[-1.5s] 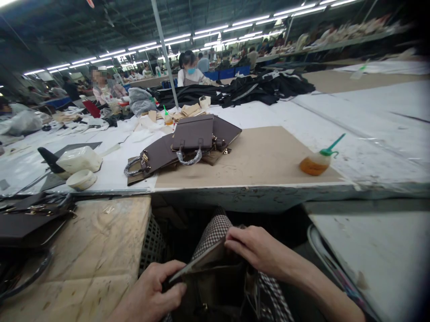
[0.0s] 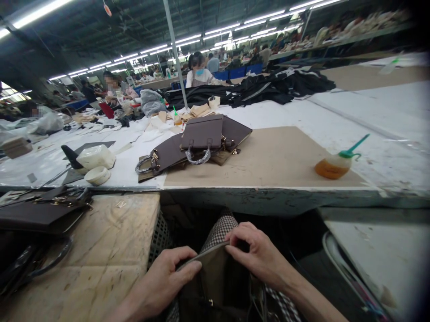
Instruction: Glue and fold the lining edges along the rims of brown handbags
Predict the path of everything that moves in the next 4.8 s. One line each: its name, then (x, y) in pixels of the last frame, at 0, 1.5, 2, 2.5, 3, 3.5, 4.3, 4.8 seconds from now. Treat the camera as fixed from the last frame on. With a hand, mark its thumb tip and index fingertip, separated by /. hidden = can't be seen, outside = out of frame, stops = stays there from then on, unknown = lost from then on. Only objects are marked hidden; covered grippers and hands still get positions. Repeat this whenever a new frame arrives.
brown handbag with olive lining: (218, 286) (228, 290) (236, 288) (240, 286) (240, 288) (235, 299) outside (269, 312)
left hand: (200, 262)/(202, 273) (231, 256)/(223, 267) (231, 255)/(221, 267) (229, 256)/(221, 268) (240, 253)/(229, 262) (247, 257)/(244, 256) (207, 273)/(221, 273) (244, 272)/(248, 259)
right hand: (231, 246)/(236, 253) (237, 255)/(242, 262) (248, 261)/(255, 263) (250, 249)/(258, 257) (247, 251)/(255, 259) (250, 249)/(251, 229) outside/(326, 313) (327, 316)/(308, 293)

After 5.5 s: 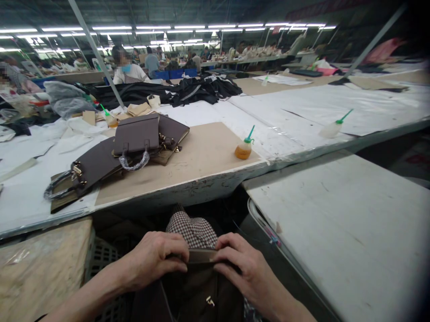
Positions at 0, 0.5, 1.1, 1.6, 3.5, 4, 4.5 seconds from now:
brown handbag with olive lining: (200, 290) (199, 289) (202, 286) (199, 271) (206, 255) hidden hidden
amber glue bottle with green nozzle: (244, 150) (244, 150) (244, 150) (244, 150) (244, 150) (243, 146) (252, 188)
left hand: (190, 270)/(184, 271) (183, 262)/(176, 265) (183, 270)/(183, 269) (190, 251)/(189, 249) (183, 258)/(177, 258) unknown
right hand: (218, 264)/(214, 265) (215, 256)/(227, 266) (218, 264)/(212, 259) (218, 252)/(205, 241) (244, 205)/(238, 207) (237, 145)/(247, 142) (257, 182)/(249, 174)

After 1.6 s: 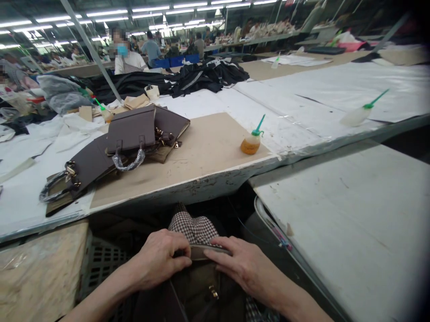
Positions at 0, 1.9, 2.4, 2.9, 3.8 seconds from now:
brown handbag with olive lining: (198, 288) (206, 269) hidden hidden (191, 302)
amber glue bottle with green nozzle: (251, 144) (251, 144) (250, 138) (261, 189) (259, 245)
left hand: (188, 263)/(186, 262) (179, 274)/(173, 271) unknown
right hand: (220, 264)/(206, 252) (251, 214)/(244, 215) (243, 139)/(255, 135) (267, 184)/(257, 174) (256, 258)/(252, 218)

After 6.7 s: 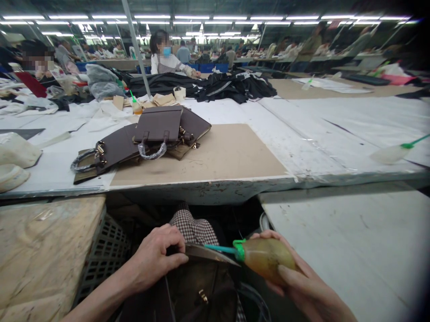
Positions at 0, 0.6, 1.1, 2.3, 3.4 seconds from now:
amber glue bottle with green nozzle: (269, 259) (258, 256) (249, 262) (278, 280) (245, 267)
right hand: (281, 260)/(262, 237) (256, 263)/(256, 233) (250, 271)/(246, 240) (286, 294)/(266, 255) (250, 274)/(242, 248)

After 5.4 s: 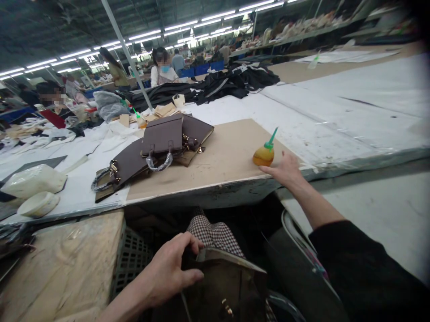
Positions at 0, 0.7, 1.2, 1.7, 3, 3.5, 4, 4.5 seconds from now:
brown handbag with olive lining: (218, 290) (196, 316) outside outside (177, 300) outside (177, 317) hidden
left hand: (196, 277)/(195, 257) (174, 291)/(179, 259) (161, 290)/(165, 273) (163, 280)/(166, 282) (173, 285)/(171, 287) (145, 292)/(152, 284) (154, 282)/(154, 292) (174, 269)/(164, 281)
right hand: (261, 164)/(272, 155) (198, 273)/(197, 269) (191, 280)/(191, 277) (189, 277)/(190, 282) (180, 280)/(183, 290) (185, 285)/(182, 300) (163, 290)/(169, 292) (181, 284)/(177, 289)

